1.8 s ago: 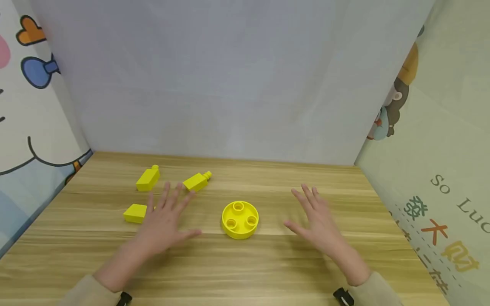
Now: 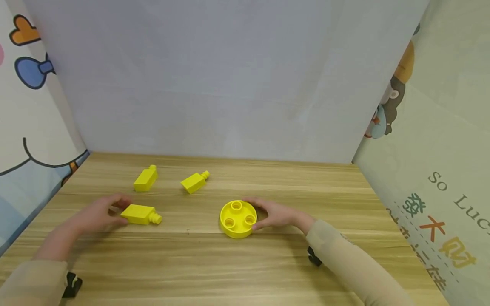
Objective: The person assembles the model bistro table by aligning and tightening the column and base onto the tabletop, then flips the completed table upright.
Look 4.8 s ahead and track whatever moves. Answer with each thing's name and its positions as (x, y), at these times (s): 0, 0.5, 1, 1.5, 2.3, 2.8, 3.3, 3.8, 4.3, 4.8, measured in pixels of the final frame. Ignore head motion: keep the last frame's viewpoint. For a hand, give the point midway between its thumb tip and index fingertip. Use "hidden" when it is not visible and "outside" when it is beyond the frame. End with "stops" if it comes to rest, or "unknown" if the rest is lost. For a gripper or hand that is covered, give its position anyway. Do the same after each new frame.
yellow square leg with threaded tip: (141, 214) (143, 214) (159, 205) (180, 196) (213, 202) (228, 209) (230, 214) (227, 215) (227, 215) (223, 214)
left hand: (136, 209) (140, 209) (154, 200) (177, 193) (215, 198) (229, 205) (233, 212) (234, 215) (229, 215) (225, 209)

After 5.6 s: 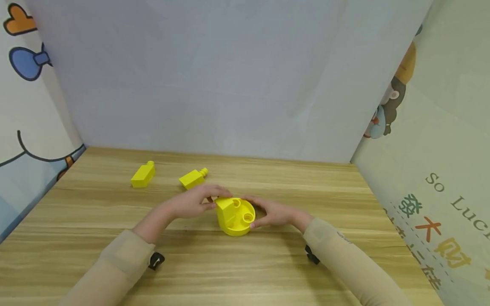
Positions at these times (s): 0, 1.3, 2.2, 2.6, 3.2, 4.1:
left hand: (223, 197) (228, 197) (234, 201) (236, 204) stops

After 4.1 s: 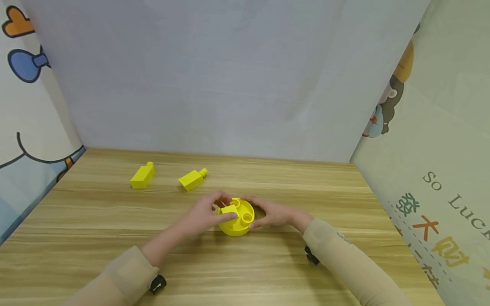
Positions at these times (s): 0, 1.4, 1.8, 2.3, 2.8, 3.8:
left hand: (233, 206) (225, 205) (223, 204) (224, 208) (222, 205) (191, 177)

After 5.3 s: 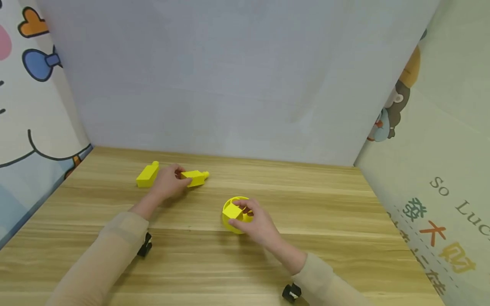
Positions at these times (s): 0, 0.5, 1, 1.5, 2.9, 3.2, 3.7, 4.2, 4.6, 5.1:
round yellow tabletop with three sockets: (239, 215) (241, 213) (242, 211) (240, 211) (235, 207) stops
yellow square leg with threaded tip: (233, 213) (240, 216) (247, 213) (249, 212) (251, 201) stops
yellow square leg with threaded tip: (194, 178) (191, 178) (192, 178) (196, 179) (225, 193) (227, 197) (229, 201) stops
left hand: (189, 174) (187, 172) (190, 171) (197, 170) (228, 188) (230, 193) (232, 199) stops
right hand: (229, 209) (239, 211) (247, 208) (250, 206) (251, 191) (251, 189) (251, 186) (251, 192) stops

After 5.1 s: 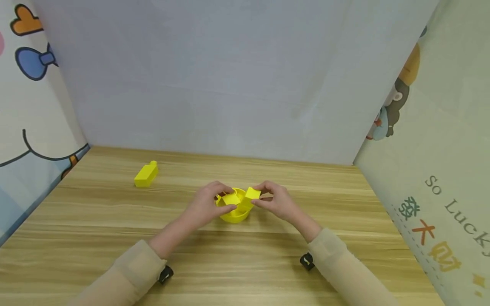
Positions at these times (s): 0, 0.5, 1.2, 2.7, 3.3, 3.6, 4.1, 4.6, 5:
yellow square leg with threaded tip: (230, 201) (225, 203) (223, 202) (222, 200) (221, 197) (221, 197) (222, 196) (224, 196) (227, 198)
left hand: (233, 198) (228, 198) (223, 194) (222, 190) (221, 187) (221, 191) (223, 190) (223, 189) (226, 188)

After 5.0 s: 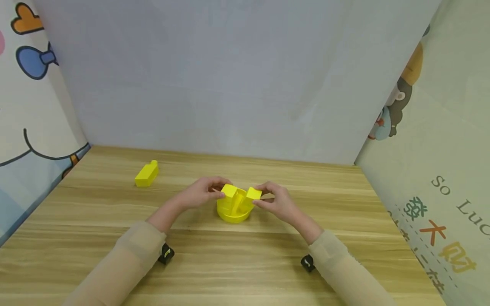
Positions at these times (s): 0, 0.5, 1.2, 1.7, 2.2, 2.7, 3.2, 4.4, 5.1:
left hand: (227, 187) (229, 187) (232, 193) (231, 195) (235, 195) (234, 198) (229, 199) (225, 199) (206, 181)

